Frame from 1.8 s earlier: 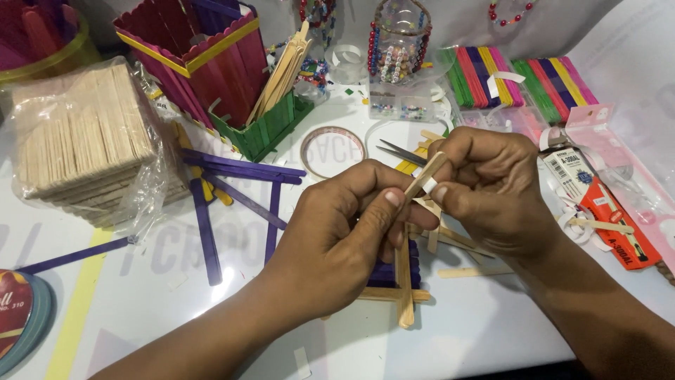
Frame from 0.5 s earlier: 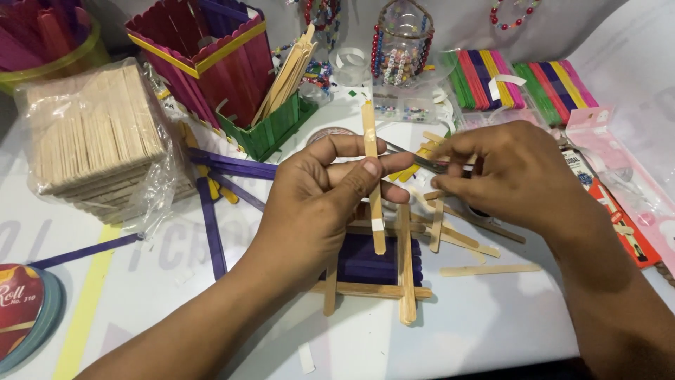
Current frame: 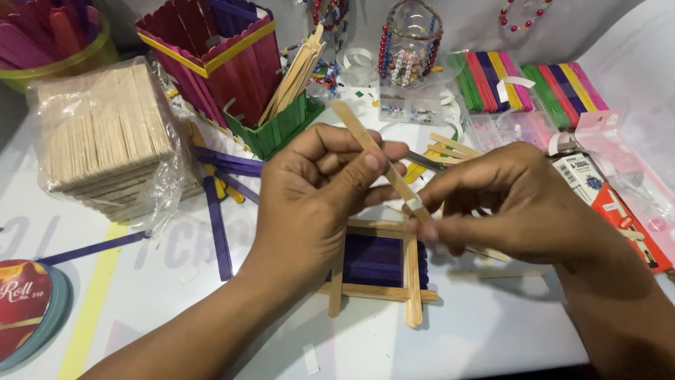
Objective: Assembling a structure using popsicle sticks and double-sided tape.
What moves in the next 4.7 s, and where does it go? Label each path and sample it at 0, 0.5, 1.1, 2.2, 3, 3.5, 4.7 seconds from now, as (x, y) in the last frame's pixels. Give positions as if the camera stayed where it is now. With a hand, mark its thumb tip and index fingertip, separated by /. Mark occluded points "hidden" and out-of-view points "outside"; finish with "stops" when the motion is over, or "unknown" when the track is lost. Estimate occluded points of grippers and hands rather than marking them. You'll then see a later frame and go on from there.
plain wooden popsicle stick: (384, 167) (406, 237) (414, 231) (426, 212) (414, 200) (420, 240) (422, 239)
small white tape backing piece: (415, 204) (435, 191) (436, 200) (441, 194) (431, 190) (439, 229) (434, 232)
left hand: (380, 159)/(372, 158) (421, 216)/(427, 201) (432, 227)/(432, 211) (437, 221)/(432, 202) (421, 202)/(425, 193) (430, 226)/(432, 240) (443, 250)/(433, 253)
right hand: (419, 236)/(412, 213) (443, 185)/(438, 179) (442, 197)/(442, 166) (441, 198)/(444, 192) (461, 178)/(456, 154) (459, 229)/(455, 216) (442, 234)/(445, 215)

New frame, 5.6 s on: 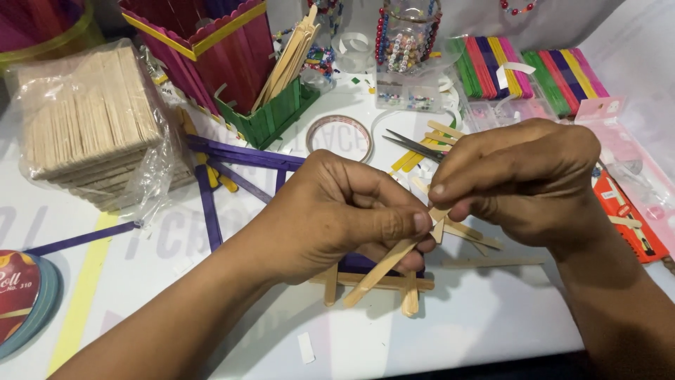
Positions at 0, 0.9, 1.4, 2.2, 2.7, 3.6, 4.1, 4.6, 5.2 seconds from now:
plain wooden popsicle stick: (394, 255) (410, 216) (407, 218) (377, 247) (395, 212) (376, 183) (376, 195) (367, 203) (366, 208)
small white tape backing piece: hidden hidden hidden (409, 200) (219, 91) (220, 88) (221, 87) hidden hidden
left hand: (424, 223)/(430, 227) (401, 215)/(400, 229) (395, 225)/(398, 232) (405, 186)/(401, 200) (296, 124)/(290, 164) (311, 192)/(325, 194) (276, 143)/(244, 155) (301, 234)/(320, 192) (264, 199)/(273, 216)
right hand: (447, 217)/(438, 191) (427, 198)/(428, 177) (413, 210)/(422, 192) (435, 201)/(433, 178) (464, 176)/(469, 159) (423, 188)/(422, 173) (426, 198)/(430, 186) (415, 210)/(412, 193) (415, 219)/(409, 207)

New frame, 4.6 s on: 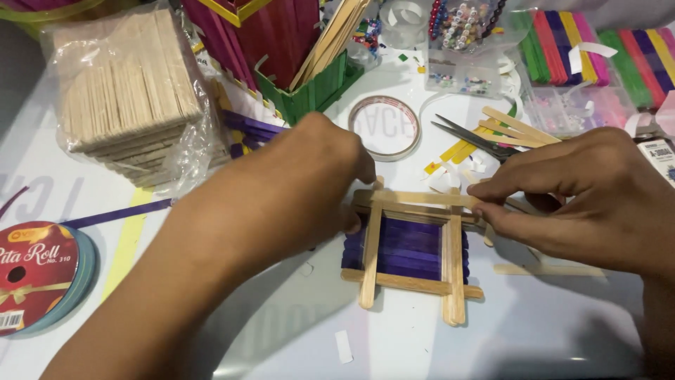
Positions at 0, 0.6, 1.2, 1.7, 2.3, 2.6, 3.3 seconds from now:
plain wooden popsicle stick: (420, 198) (418, 204) (423, 209) (414, 205) (406, 202) stops
left hand: (344, 228)/(365, 182) (306, 187)/(315, 206) (312, 192)/(321, 215) (321, 189)/(317, 213) (303, 186)/(312, 203) (305, 182)/(323, 197) (314, 181)/(318, 202)
right hand: (475, 210)/(473, 191) (473, 220)/(467, 206) (467, 228)/(468, 225) (463, 218)/(460, 210) (468, 223)/(453, 198) (457, 215)/(452, 206) (452, 215)/(451, 208)

